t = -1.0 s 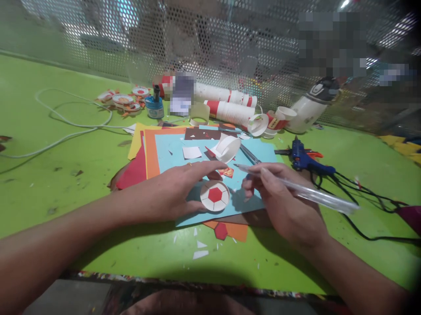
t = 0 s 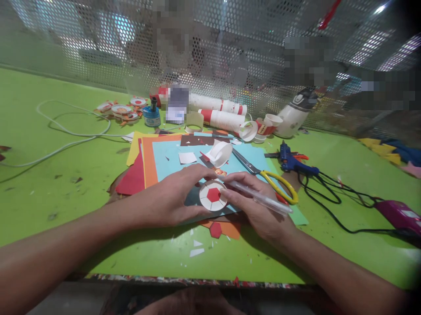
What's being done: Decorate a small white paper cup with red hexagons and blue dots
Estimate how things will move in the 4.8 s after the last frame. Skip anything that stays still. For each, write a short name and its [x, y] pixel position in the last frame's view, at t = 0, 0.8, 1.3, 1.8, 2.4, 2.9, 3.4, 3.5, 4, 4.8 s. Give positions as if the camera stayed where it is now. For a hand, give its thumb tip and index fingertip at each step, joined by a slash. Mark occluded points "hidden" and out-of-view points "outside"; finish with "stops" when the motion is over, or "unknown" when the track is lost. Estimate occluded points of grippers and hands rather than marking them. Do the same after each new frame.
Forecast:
white paper cup base with red hexagon: [213, 195] [213, 198] [209, 187] [209, 191] [203, 199] stops
translucent white pen: [255, 194] [260, 195] [258, 201] [255, 201] [265, 179] [253, 195] [255, 200] stops
left hand: [212, 212]/[218, 181] [210, 211]/[224, 183] [210, 200]/[223, 169] [209, 205]/[223, 175] [199, 209]/[220, 174] [199, 210]/[220, 177] stops
right hand: [220, 191]/[223, 184] [224, 191]/[226, 186] [222, 192]/[226, 189] [221, 196]/[226, 192] [241, 180]/[233, 193] [221, 198]/[221, 205] [221, 204]/[218, 209] stops

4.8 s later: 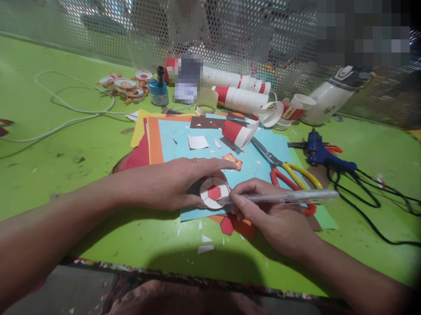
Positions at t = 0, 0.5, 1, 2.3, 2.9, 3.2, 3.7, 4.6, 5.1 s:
translucent white pen: [278, 197] [278, 196] [277, 196] [277, 197] [277, 197] [278, 196] [279, 197] [278, 196] [292, 192]
left hand: [212, 202]/[237, 169] [210, 202]/[237, 171] [209, 202]/[236, 170] [208, 201]/[237, 173] [208, 201]/[239, 172] [204, 200]/[238, 169] [208, 200]/[240, 170] [215, 205]/[241, 178] [209, 203]/[240, 177]
right hand: [232, 197]/[230, 203] [233, 195]/[231, 202] [232, 198]/[231, 204] [233, 198]/[230, 204] [232, 202]/[233, 209] [233, 199]/[234, 207] [234, 198]/[232, 204] [232, 203]/[233, 210] [244, 190]/[243, 199]

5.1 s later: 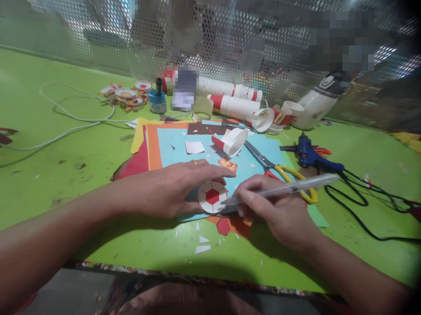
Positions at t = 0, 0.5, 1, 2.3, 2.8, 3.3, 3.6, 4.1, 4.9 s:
white paper cup base with red hexagon: [212, 197] [213, 197] [215, 201] [224, 189] [222, 189] [227, 189] [231, 185] [223, 188] [223, 186]
translucent white pen: [280, 191] [277, 189] [261, 197] [263, 184] [257, 182] [263, 181] [276, 182] [266, 184] [268, 183]
left hand: [206, 205]/[233, 179] [208, 208]/[221, 182] [214, 217]/[222, 184] unknown
right hand: [238, 190]/[237, 199] [245, 177]/[239, 169] [235, 186]/[227, 176] [235, 184]/[234, 170] [233, 184]/[232, 169] [239, 184]/[237, 170] [247, 179]/[245, 164] [236, 184]/[233, 172] [240, 184]/[236, 169]

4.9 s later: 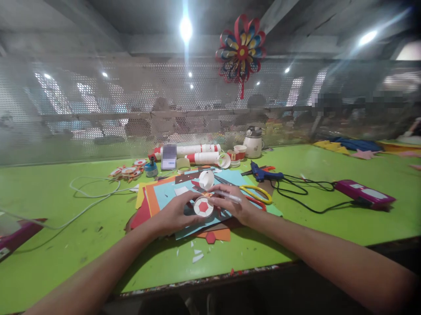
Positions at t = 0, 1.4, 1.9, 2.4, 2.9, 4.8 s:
left hand: [204, 217]/[205, 200] [206, 226]/[204, 211] [206, 226]/[206, 204] [206, 225]/[206, 205] [205, 225]/[203, 206] [206, 221]/[205, 207]
right hand: [210, 200]/[208, 194] [231, 165]/[232, 161] [229, 163]/[230, 159] [229, 169]/[229, 166] [226, 172]/[226, 177] [259, 150]/[259, 150]

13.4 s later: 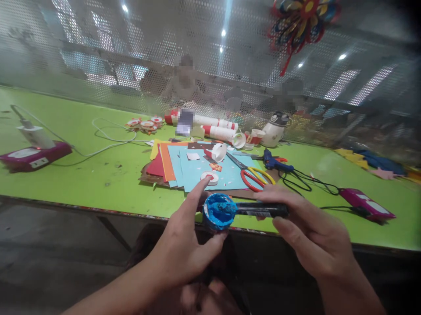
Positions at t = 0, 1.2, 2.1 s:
black marker with paint-covered tip: [254, 210] [256, 223] [254, 203]
right hand: [269, 218]/[258, 198] [264, 235]/[257, 225] [269, 203]/[262, 196]

